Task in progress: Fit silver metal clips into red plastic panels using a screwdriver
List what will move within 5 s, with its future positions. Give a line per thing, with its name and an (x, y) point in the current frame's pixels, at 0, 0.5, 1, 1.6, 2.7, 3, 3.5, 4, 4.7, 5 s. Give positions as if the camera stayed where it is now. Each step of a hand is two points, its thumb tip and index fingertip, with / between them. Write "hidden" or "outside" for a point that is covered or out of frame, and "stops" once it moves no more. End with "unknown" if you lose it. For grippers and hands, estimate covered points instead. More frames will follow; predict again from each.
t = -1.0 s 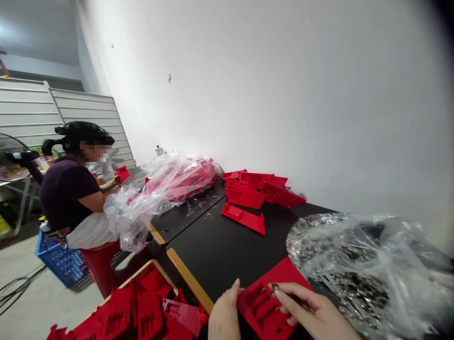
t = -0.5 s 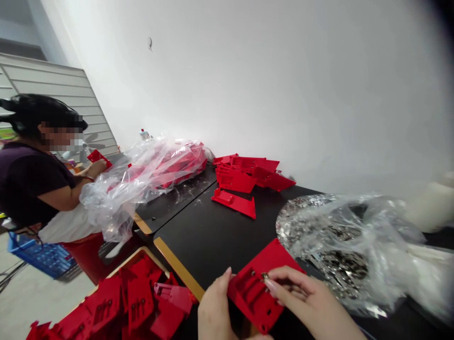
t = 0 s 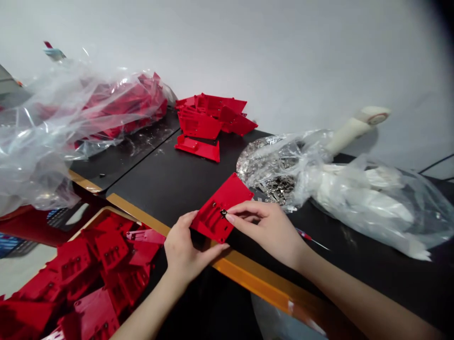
silver metal clip: (223, 212) (212, 227) (212, 216) (206, 217) hidden hidden hidden hidden hidden hidden
silver metal clip: hidden hidden hidden hidden hidden hidden hidden hidden (241, 216) (216, 229)
left hand: (225, 241)/(197, 212) (220, 236)/(197, 211) (223, 239)/(198, 212) (224, 241)/(199, 214) (218, 234)/(203, 221) (219, 234)/(203, 222) (218, 237)/(205, 222) (219, 238)/(204, 223) (222, 242)/(205, 227) (223, 243)/(205, 226)
right hand: (228, 217)/(222, 217) (217, 228)/(215, 233) (219, 220)/(217, 225) (213, 221)/(214, 227) (370, 184)/(372, 193) (355, 200)/(361, 204) (337, 202)/(341, 200) (353, 191)/(355, 198) (246, 216)/(243, 216) (220, 232)/(217, 225)

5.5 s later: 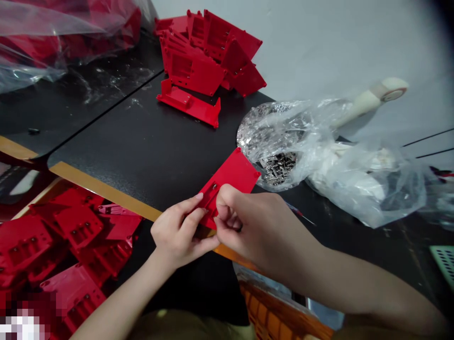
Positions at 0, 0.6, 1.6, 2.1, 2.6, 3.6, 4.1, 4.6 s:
red plastic panel: (228, 183) (227, 187) (227, 187) (233, 197) (236, 202) (238, 225) (236, 224) (235, 226)
silver metal clip: hidden (207, 212) (207, 215) (209, 217) (216, 221) (217, 223) stops
blue-purple handled screwdriver: (294, 209) (294, 209) (294, 209) (294, 209) (334, 214) (285, 202) (264, 190) (263, 190)
left hand: (220, 223)/(206, 210) (221, 228)/(204, 211) (219, 231)/(204, 214) (226, 236)/(208, 215) (241, 256)/(212, 196) (235, 256)/(214, 202) (235, 257)/(216, 203) (233, 257)/(218, 206)
right hand: (229, 217)/(229, 219) (231, 216)/(237, 223) (226, 215)/(244, 213) (278, 212)/(279, 205) (399, 184)/(356, 209) (262, 185)/(274, 202) (245, 192)/(270, 180) (237, 184)/(269, 188)

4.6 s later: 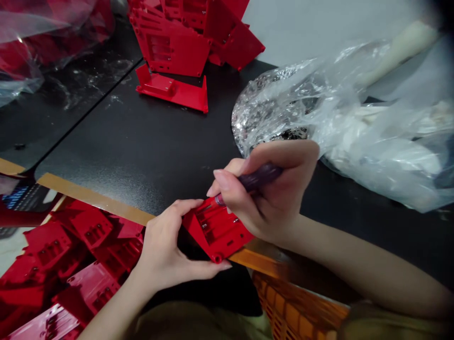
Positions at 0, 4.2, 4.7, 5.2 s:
red plastic panel: (226, 225) (221, 235) (216, 234) (225, 228)
left hand: (227, 259)/(203, 204) (233, 251)/(207, 206) stops

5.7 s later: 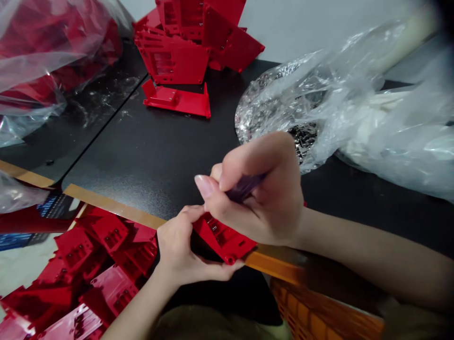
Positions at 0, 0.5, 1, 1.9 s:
red plastic panel: (233, 234) (231, 239) (231, 240) (247, 218)
blue-purple handled screwdriver: (243, 188) (239, 197) (234, 200) hidden
right hand: (203, 190)/(229, 195) (198, 202)/(232, 209) (199, 202)/(229, 206) (194, 213)/(193, 225)

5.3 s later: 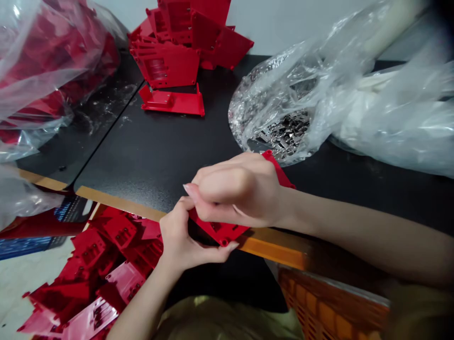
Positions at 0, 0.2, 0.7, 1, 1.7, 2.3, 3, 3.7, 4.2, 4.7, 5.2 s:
red plastic panel: (236, 222) (234, 220) (236, 220) (236, 220) (227, 222) (233, 211) (266, 168) (226, 218) (219, 225) stops
blue-purple handled screwdriver: hidden (227, 192) (225, 185) (222, 188) (221, 178) (219, 191) (229, 184) (241, 174) (242, 195) (240, 196) (238, 196)
right hand: (190, 188)/(224, 207) (192, 183)/(219, 204) (193, 182)/(214, 199) (190, 179)/(219, 197) (199, 185)/(206, 193) (192, 191)/(196, 200) (185, 203)/(201, 208) (189, 170)/(237, 182) (195, 192)/(234, 201) (188, 192)/(225, 201) (194, 183)/(223, 201)

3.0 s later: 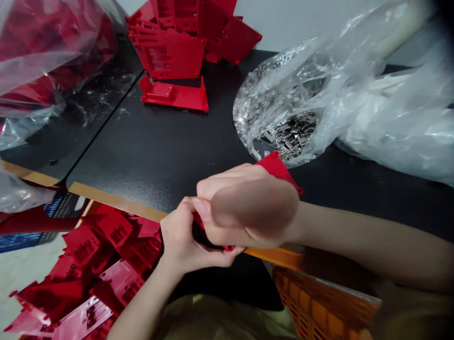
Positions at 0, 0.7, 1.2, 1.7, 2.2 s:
red plastic panel: (273, 170) (230, 221) (223, 228) stops
blue-purple handled screwdriver: (245, 189) (259, 180) (262, 203) (259, 204) (257, 204)
left hand: (237, 242)/(211, 208) (243, 245)/(209, 203) (242, 245)/(209, 201) (241, 243)/(210, 203) (241, 242)/(209, 198)
right hand: (191, 207)/(208, 213) (200, 173)/(253, 187) (206, 197)/(252, 209) (199, 198)/(240, 209) (207, 187)/(236, 207)

